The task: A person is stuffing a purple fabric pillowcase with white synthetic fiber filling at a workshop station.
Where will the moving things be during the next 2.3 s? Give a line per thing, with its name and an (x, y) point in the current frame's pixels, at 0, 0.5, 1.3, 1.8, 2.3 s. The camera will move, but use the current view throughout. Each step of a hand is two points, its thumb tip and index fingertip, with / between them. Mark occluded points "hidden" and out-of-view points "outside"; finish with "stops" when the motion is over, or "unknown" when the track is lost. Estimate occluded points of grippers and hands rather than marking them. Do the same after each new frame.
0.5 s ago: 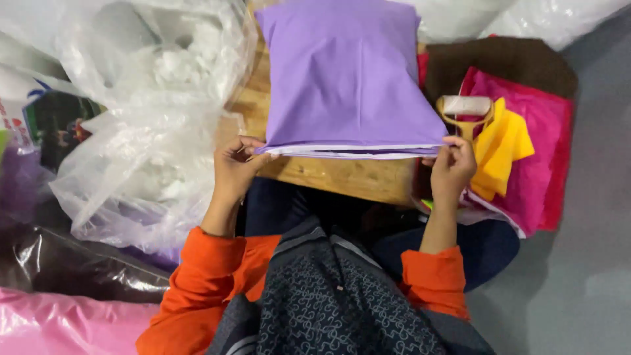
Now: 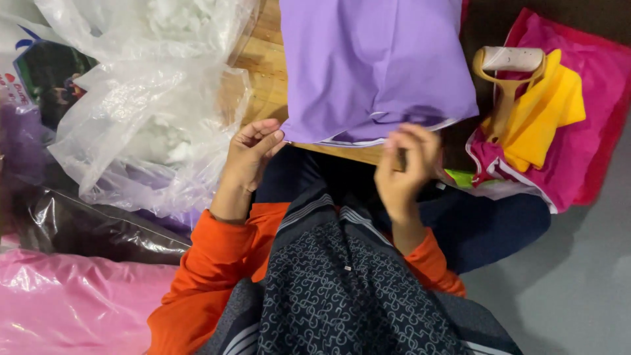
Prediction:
purple pillow: (373, 57) (379, 66) (357, 52) (356, 56) (346, 72)
left hand: (283, 133)/(278, 122) (295, 150)/(287, 137) (244, 133)/(230, 119) (268, 127)/(248, 80) (347, 56)/(343, 13)
right hand: (390, 139)/(394, 135) (299, 155)/(305, 155) (405, 143)/(405, 147) (443, 150)/(462, 129) (354, 58)/(369, 22)

